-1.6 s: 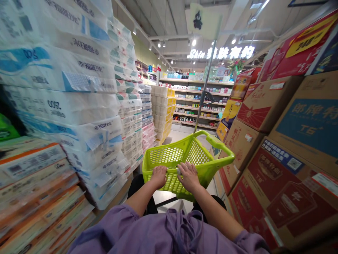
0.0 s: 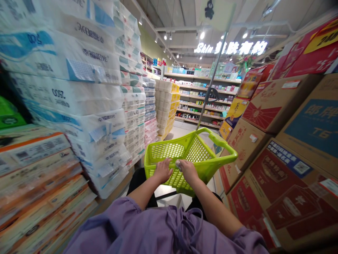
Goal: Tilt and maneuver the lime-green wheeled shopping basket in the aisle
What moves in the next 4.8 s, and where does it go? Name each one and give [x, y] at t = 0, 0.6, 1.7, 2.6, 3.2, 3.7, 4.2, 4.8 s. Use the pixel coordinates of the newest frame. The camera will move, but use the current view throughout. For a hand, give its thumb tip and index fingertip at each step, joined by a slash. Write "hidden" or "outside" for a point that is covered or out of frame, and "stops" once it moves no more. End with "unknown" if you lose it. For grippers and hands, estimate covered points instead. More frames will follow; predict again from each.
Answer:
small white wiping cloth: [178, 164] [181, 164] [164, 166] [157, 166] [171, 167] [175, 167] [169, 166] [165, 165]
left hand: [172, 170]/[173, 161] [175, 166]/[179, 162] [160, 168]/[164, 162] [157, 166]/[158, 165] [166, 170]/[166, 164] [170, 173]/[171, 163] [164, 169]/[166, 163] [162, 169]/[165, 161]
right hand: [181, 165]/[178, 162] [190, 166]/[187, 165] [183, 164]/[183, 166] [180, 166]/[180, 167] [180, 169]/[179, 163] stops

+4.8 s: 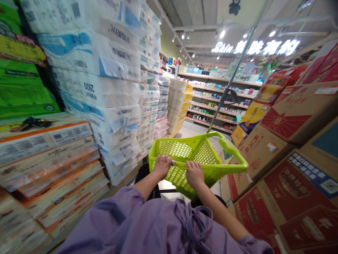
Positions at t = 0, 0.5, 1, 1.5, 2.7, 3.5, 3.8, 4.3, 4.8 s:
lime-green wheeled shopping basket: [189, 163] [189, 162] [189, 164] [189, 162] [189, 157] [187, 159] stops
left hand: [169, 165]/[173, 158] [168, 167]/[171, 159] [162, 165]/[168, 159] [167, 166]/[174, 156] [162, 169]/[172, 159] [168, 170]/[176, 160] [169, 170]/[176, 159] [173, 171]/[180, 159] [175, 171]/[182, 161]
right hand: [187, 170]/[186, 162] [186, 170]/[185, 162] [185, 170]/[184, 163] [184, 170]/[183, 161] [181, 164]/[180, 162] [190, 168]/[188, 165] [190, 167]/[187, 162] [191, 166]/[188, 163] [193, 165]/[190, 164]

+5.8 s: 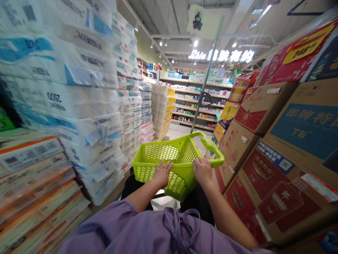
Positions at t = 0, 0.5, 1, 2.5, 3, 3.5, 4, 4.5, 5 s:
lime-green wheeled shopping basket: [172, 162] [173, 162] [173, 163] [174, 160] [170, 157] [169, 157] [176, 155] [180, 153] [177, 154]
small white wiping cloth: hidden hidden hidden hidden [193, 165] [187, 163] [177, 163] [178, 157] [179, 153]
left hand: [166, 179]/[173, 163] [166, 179]/[173, 164] [165, 178]/[173, 164] [180, 178]/[188, 160] [183, 177]/[188, 160] [181, 177]/[188, 161] [169, 167]/[176, 157] [169, 156]/[169, 150] [172, 157]/[170, 152]
right hand: [193, 165]/[191, 165] [190, 165]/[189, 165] [204, 162]/[201, 161] [198, 164]/[197, 165] [195, 166]/[192, 164] [189, 164]/[189, 164] [181, 166]/[175, 159] [172, 160]/[168, 154] [179, 154]/[176, 150]

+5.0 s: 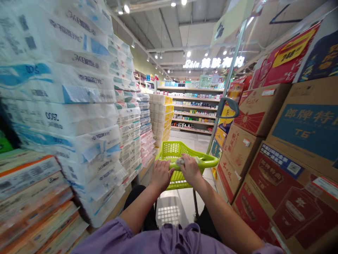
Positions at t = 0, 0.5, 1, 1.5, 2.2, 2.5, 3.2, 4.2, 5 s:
small white wiping cloth: [180, 162] [178, 164] [170, 166] [171, 166] [180, 169] [184, 170] [170, 165] [164, 163] [169, 164]
left hand: [174, 168]/[171, 162] [169, 165]/[168, 166] [169, 164]/[168, 167] [167, 166]/[168, 166] [167, 167]/[168, 168] [164, 165]/[166, 166] [159, 162]/[161, 165] [165, 167]/[166, 160] [168, 166]/[168, 160]
right hand: [181, 164]/[178, 160] [177, 165]/[174, 162] [177, 165]/[175, 162] [176, 166]/[174, 163] [172, 169]/[170, 164] [181, 166]/[180, 163] [172, 168]/[170, 162] [167, 169]/[166, 154] [178, 167]/[180, 160]

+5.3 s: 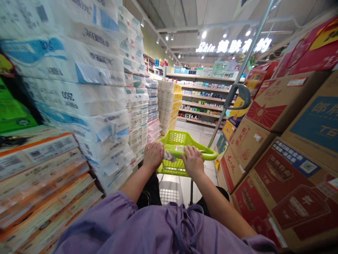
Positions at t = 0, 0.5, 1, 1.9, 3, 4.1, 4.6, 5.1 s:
small white wiping cloth: [168, 156] [164, 156] [167, 157] hidden hidden hidden hidden [180, 153]
left hand: [166, 151]/[166, 147] [162, 151]/[164, 146] [166, 150]/[166, 146] [163, 153]/[165, 147] [162, 149]/[164, 147] [164, 151]/[167, 143] [174, 152]/[174, 144] [176, 151]/[175, 144]
right hand: [183, 154]/[184, 147] [180, 155]/[183, 148] [179, 155]/[181, 148] [180, 156]/[182, 149] [175, 156]/[176, 149] [173, 157]/[172, 151] [176, 156]/[174, 150] [183, 157]/[180, 150]

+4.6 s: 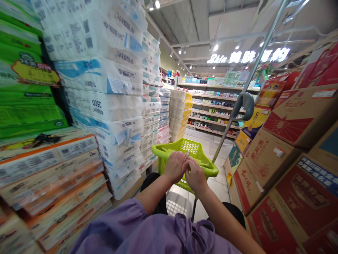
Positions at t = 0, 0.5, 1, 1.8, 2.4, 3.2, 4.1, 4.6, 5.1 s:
lime-green wheeled shopping basket: [184, 162] [184, 162] [187, 160] [185, 159] [188, 158] [188, 160] [190, 161] [193, 161] [193, 163]
small white wiping cloth: hidden [191, 162] [205, 164] [192, 162] [190, 164] [188, 167] [188, 164] stops
left hand: [185, 161]/[186, 152] [187, 159]/[186, 153] [185, 158]/[186, 152] [191, 165]/[191, 157] [190, 168]/[189, 162] [182, 164]/[182, 164] [174, 160]/[175, 165] [170, 158]/[170, 151] [178, 167]/[179, 157]
right hand: [187, 165]/[185, 158] [194, 167]/[191, 159] [205, 166]/[202, 161] [195, 171]/[190, 162] [191, 172]/[188, 162] [193, 171]/[187, 164] [190, 165]/[186, 159] [189, 166]/[183, 161] [189, 171]/[185, 160]

